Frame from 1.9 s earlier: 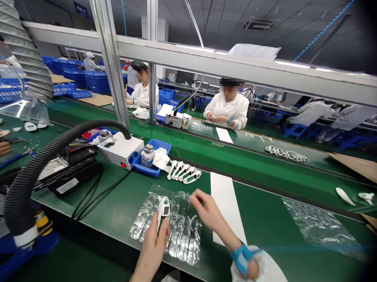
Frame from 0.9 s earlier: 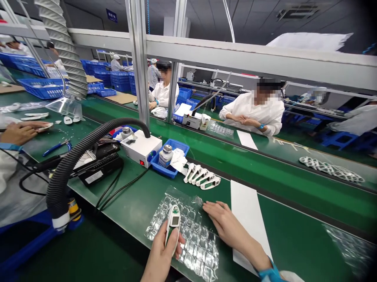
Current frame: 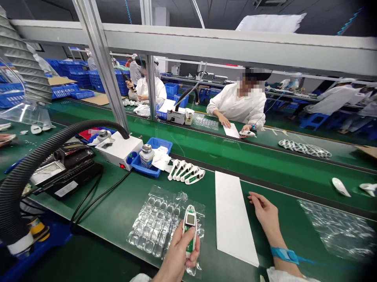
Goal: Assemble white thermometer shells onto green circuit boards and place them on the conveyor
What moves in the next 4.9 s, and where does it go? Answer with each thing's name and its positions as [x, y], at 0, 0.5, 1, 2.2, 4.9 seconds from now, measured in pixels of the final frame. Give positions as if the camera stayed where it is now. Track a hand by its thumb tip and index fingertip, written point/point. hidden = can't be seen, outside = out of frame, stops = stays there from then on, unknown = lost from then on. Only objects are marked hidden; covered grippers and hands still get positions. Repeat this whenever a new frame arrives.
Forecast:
white thermometer body with green circuit board: [190, 229] [187, 227] [182, 228] [181, 225] hidden
white thermometer front shell: [340, 186] [340, 186] [340, 186] [340, 186] [225, 189]
white thermometer body with green circuit board: [369, 188] [369, 188] [369, 188] [369, 188] [204, 188]
left hand: [196, 225]/[195, 224] [192, 226]/[193, 224] [189, 229]/[189, 216] [179, 220]/[185, 218] unknown
right hand: [252, 196]/[249, 194] [252, 197]/[248, 194] [252, 197]/[248, 194] [251, 197]/[248, 194] [222, 188]/[218, 196]

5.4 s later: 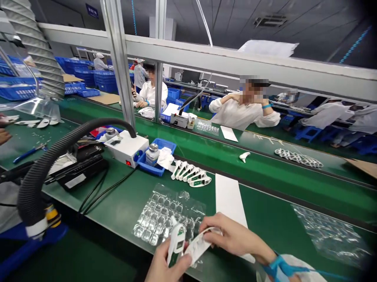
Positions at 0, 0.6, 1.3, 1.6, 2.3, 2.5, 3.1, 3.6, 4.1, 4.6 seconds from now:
white thermometer body with green circuit board: hidden [140, 255] [145, 253] [146, 254] [101, 273] [35, 276] [20, 277] outside [41, 276] outside
white thermometer front shell: [199, 246] [153, 255] [159, 253] [160, 254] [112, 266] [94, 271] outside outside outside outside
small clear plastic display lens: hidden [181, 206] [164, 233] [163, 233] [125, 240] [106, 247] [38, 253] [18, 265] [77, 256] [89, 256]
right hand: [203, 235]/[201, 239] [181, 205]/[182, 211] [169, 227]/[171, 239] [168, 229]/[171, 238] [115, 257]/[119, 262] [102, 256]/[104, 257] [46, 242]/[40, 270] [31, 250]/[28, 274] [86, 256]/[72, 272] [97, 261]/[79, 279]

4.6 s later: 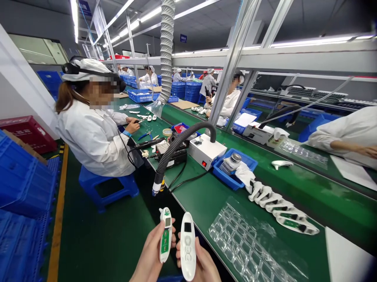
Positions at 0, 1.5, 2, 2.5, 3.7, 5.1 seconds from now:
white thermometer body with green circuit board: [166, 235] hidden hidden hidden hidden outside
white thermometer front shell: [188, 245] hidden hidden hidden hidden outside
right hand: [197, 237]/[180, 239] outside outside outside outside outside

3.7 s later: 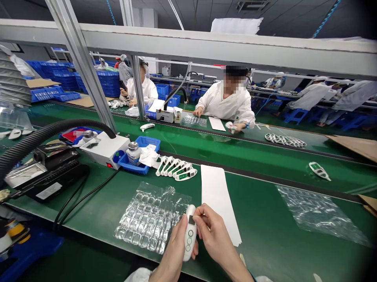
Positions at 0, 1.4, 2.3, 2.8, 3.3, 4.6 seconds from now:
white thermometer body with green circuit board: [189, 233] [226, 143] stops
white thermometer front shell: [190, 233] [226, 142] stops
white thermometer body with green circuit board: [319, 171] [319, 171] [319, 171] [319, 171] [319, 171] [238, 173]
long white sheet: [218, 201] [218, 201] [232, 166] [219, 200] [217, 201] [216, 199]
left hand: [184, 214]/[195, 232] [219, 246]/[223, 224] [216, 243]/[217, 221] [199, 233]/[212, 215] [193, 234]/[210, 216] unknown
right hand: [195, 213]/[197, 223] [228, 163]/[228, 159] [265, 155]/[260, 149] [238, 234]/[232, 223] [234, 235]/[229, 222] [240, 170]/[232, 175]

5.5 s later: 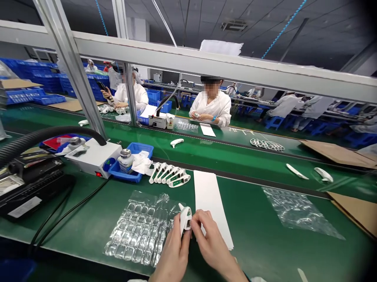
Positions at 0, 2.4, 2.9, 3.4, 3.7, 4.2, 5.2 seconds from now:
white thermometer body with green circuit board: [185, 220] hidden hidden hidden [75, 268] [82, 263] outside
white thermometer front shell: [297, 172] [268, 163] [230, 174] [179, 205] [90, 258] [97, 256] outside
small clear plastic display lens: hidden hidden hidden hidden [152, 210] [129, 231] [97, 245]
right hand: [193, 224]/[194, 236] [267, 172]/[270, 170] [239, 169]/[238, 170] [162, 206]/[158, 211] [153, 209]/[153, 214] [136, 223]/[139, 233] [86, 261]/[96, 260]

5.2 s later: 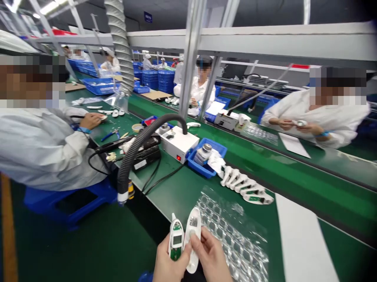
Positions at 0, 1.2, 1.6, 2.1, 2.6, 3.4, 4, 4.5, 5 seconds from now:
white thermometer body with green circuit board: [176, 239] [101, 233] [119, 225] [128, 249] [159, 228] [161, 217] [154, 227] [160, 240] [147, 255]
white thermometer front shell: [193, 238] [115, 225] [138, 235] [158, 249] [177, 234] [178, 224] [170, 236] [175, 253] [166, 264]
white wiping cloth: [216, 162] [216, 162] [216, 162] [216, 162] [216, 162] [211, 155] [187, 198] [182, 226] [199, 260]
small clear plastic display lens: [194, 222] [112, 215] [135, 223] [157, 231] [175, 217] [176, 208] [170, 218] [176, 233] [170, 243]
left hand: [193, 243]/[188, 243] [97, 218]/[111, 226] [114, 212]/[128, 220] [137, 233]/[144, 236] [175, 229]/[172, 241] [177, 216]/[175, 226] [171, 226]/[166, 239] [175, 243]/[169, 251] [163, 254]/[159, 266]
right hand: [192, 232]/[191, 233] [118, 211]/[114, 224] [141, 220]/[132, 238] [166, 234]/[150, 240] [202, 191]/[198, 186] [207, 145]/[206, 150] [194, 204]/[181, 202] [186, 240]/[182, 240] [186, 234]/[184, 229]

